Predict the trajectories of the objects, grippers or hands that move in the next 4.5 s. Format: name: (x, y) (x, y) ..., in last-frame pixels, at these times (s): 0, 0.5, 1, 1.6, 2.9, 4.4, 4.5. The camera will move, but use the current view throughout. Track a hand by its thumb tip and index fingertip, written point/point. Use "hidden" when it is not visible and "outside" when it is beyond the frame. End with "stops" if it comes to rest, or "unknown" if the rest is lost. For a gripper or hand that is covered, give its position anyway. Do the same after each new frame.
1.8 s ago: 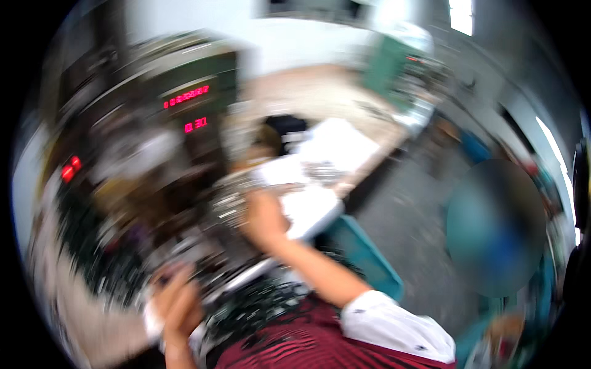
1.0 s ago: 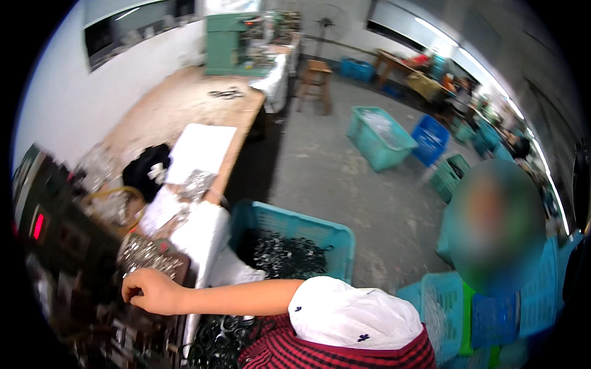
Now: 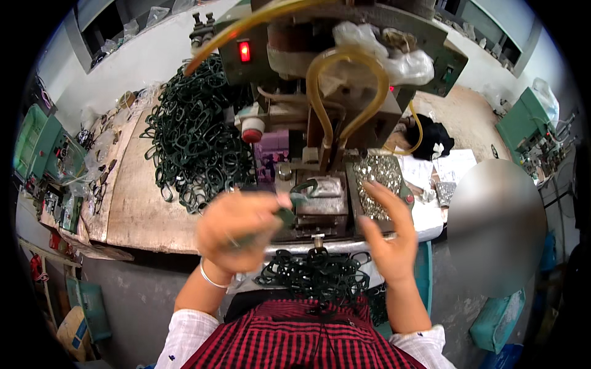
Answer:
dark green eyeglass frame: (277, 208) (331, 225) (332, 227) (332, 227) hidden hidden hidden
left hand: (267, 212)/(268, 208) (325, 236)/(327, 236) (222, 213)/(220, 207) (194, 158)/(196, 152) (317, 233)/(327, 234) (243, 211)/(236, 204) (241, 212)/(236, 202)
right hand: (364, 220)/(372, 191) (380, 192)/(385, 187) (383, 188)/(383, 183) (384, 207)/(384, 201) (382, 194)/(384, 189) (331, 182)/(347, 152) (332, 184)/(350, 153)

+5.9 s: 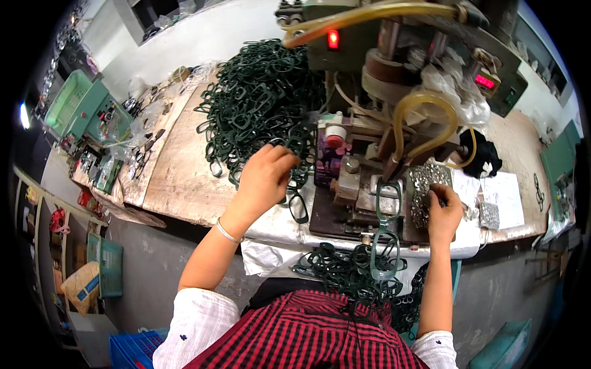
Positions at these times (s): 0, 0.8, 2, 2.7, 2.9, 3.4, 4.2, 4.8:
dark green eyeglass frame: hidden (313, 119) (387, 230) (387, 230) (387, 230) hidden hidden hidden
dark green eyeglass frame: hidden hidden hidden (273, 157) (287, 146) (385, 232) stops
left hand: (284, 168)/(296, 162) (323, 137)/(312, 126) (285, 162)/(287, 157) (272, 151)/(269, 150) (280, 147)/(271, 137) (372, 236)/(381, 237) (298, 165)/(302, 156) (279, 158)/(276, 154)
right hand: (435, 194)/(436, 188) (392, 178)/(409, 152) (433, 191)/(434, 187) (401, 180)/(410, 166) (393, 180)/(412, 158) (427, 200)/(431, 191) (431, 191)/(433, 187) (401, 181)/(408, 167)

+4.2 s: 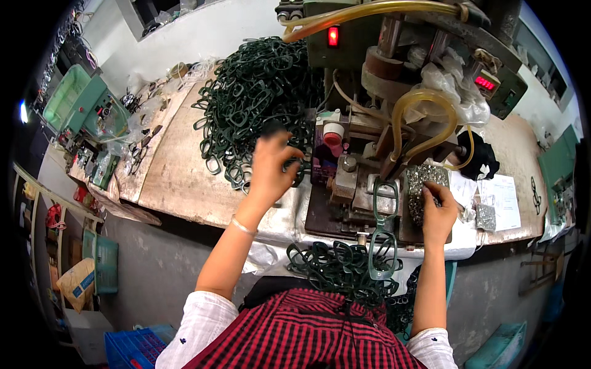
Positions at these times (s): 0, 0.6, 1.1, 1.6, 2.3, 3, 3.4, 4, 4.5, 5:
dark green eyeglass frame: hidden (273, 168) (326, 126) (381, 228) (384, 228) (384, 228) hidden hidden hidden hidden
dark green eyeglass frame: hidden hidden hidden hidden hidden (266, 124) (325, 160) (384, 227) stops
left hand: (294, 164)/(298, 155) (275, 156)/(272, 152) (332, 145)/(324, 128) (372, 235)/(377, 235) (300, 135)/(274, 102) (264, 125)/(269, 129) (334, 166)/(330, 157) (382, 208)/(394, 232) (316, 177)/(292, 143) (286, 155)/(295, 150)
right hand: (427, 191)/(429, 187) (398, 181)/(404, 167) (397, 193)/(414, 160) (423, 203)/(426, 200) (421, 189)/(423, 182) (395, 178)/(413, 155) (395, 206)/(410, 167) (433, 198)/(437, 196) (425, 191)/(426, 186) (424, 207)/(426, 198)

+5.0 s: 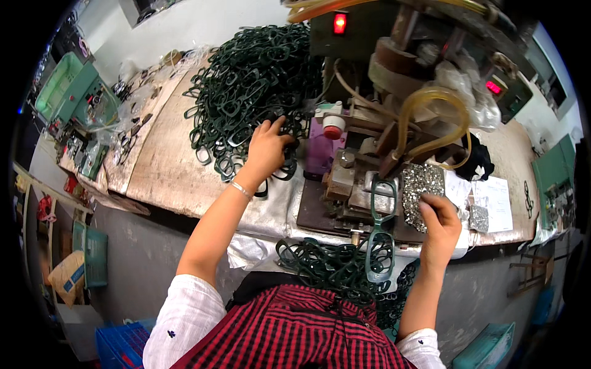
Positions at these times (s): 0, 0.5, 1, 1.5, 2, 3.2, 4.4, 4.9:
dark green eyeglass frame: hidden (274, 127) (374, 231) (392, 223) (385, 225) hidden hidden hidden
dark green eyeglass frame: hidden hidden hidden hidden (264, 163) (285, 183) (384, 229) (384, 229)
left hand: (280, 146)/(290, 141) (294, 138)/(281, 119) (369, 236)/(374, 239) (373, 239)/(375, 236) (261, 159)/(257, 155) (275, 183)/(283, 184) (270, 150)/(274, 143) (261, 135)/(257, 125)
right hand: (421, 206)/(424, 197) (387, 176)/(404, 154) (420, 205)/(424, 201) (420, 197)/(426, 191) (419, 195)/(424, 193) (403, 198)/(406, 176) (433, 216)/(436, 211) (397, 177)/(414, 155)

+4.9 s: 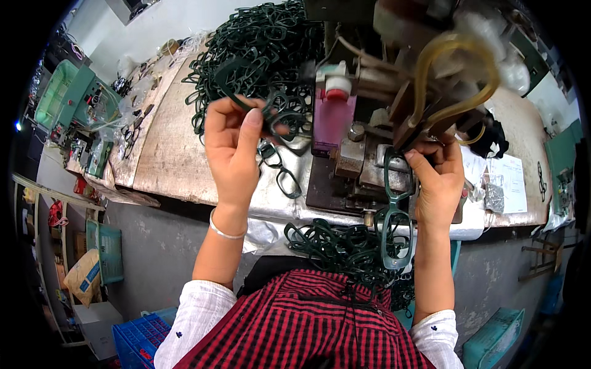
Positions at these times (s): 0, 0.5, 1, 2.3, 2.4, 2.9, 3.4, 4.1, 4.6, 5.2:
dark green eyeglass frame: (263, 106) (382, 196) (397, 210) (391, 208) (391, 208) hidden hidden hidden hidden hidden
dark green eyeglass frame: (279, 170) (279, 170) (279, 170) (274, 167) (274, 145) (402, 209) (396, 210) (396, 210) (396, 210) hidden
dark green eyeglass frame: hidden hidden hidden hidden hidden hidden hidden (237, 147) (315, 71) (392, 207)
left hand: (256, 112)/(251, 102) (350, 201)/(361, 198) (389, 223)/(383, 219) (277, 154)/(273, 155) (271, 137)/(269, 133) (383, 214)/(391, 220) (355, 224)/(369, 216) (245, 142)/(229, 122) (310, 81)/(301, 51) (388, 214)/(391, 214)
right hand: (411, 152)/(428, 127) (427, 177)/(435, 157) (448, 176)/(450, 173) (405, 150)/(422, 127) (398, 148)/(415, 123) (437, 180)/(443, 170) (446, 175)/(448, 171) (449, 189)/(451, 181) (400, 149)/(418, 122) (436, 181)/(441, 177)

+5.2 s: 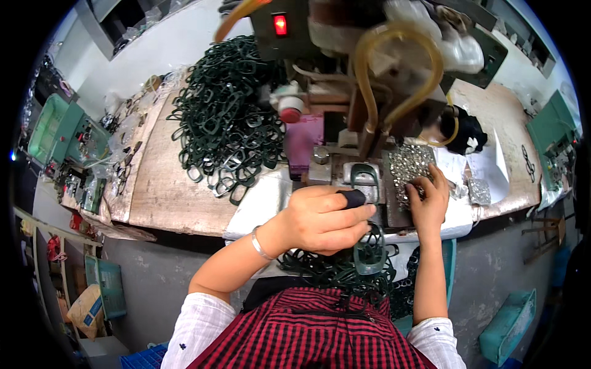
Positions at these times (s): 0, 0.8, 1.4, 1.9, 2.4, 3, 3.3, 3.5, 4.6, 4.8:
dark green eyeglass frame: hidden hidden (250, 140) (282, 135) (297, 102) (356, 216) (350, 220) (355, 224) stops
left hand: (364, 225)/(365, 224) (253, 139)/(246, 138) (246, 144)/(239, 136) (259, 151)/(255, 132) (290, 115)/(279, 101) (365, 231)/(365, 230) (357, 243)/(360, 237) (233, 194)/(229, 186) (249, 166)/(230, 164) (242, 172)/(230, 166)
right hand: (416, 188)/(420, 184) (419, 174)/(422, 168) (376, 165)/(393, 142) (370, 167)/(385, 146) (372, 164)/(390, 149) (422, 187)/(425, 184) (419, 176)/(421, 170) (446, 190)/(447, 186) (372, 164)/(395, 131) (377, 173)/(395, 135)

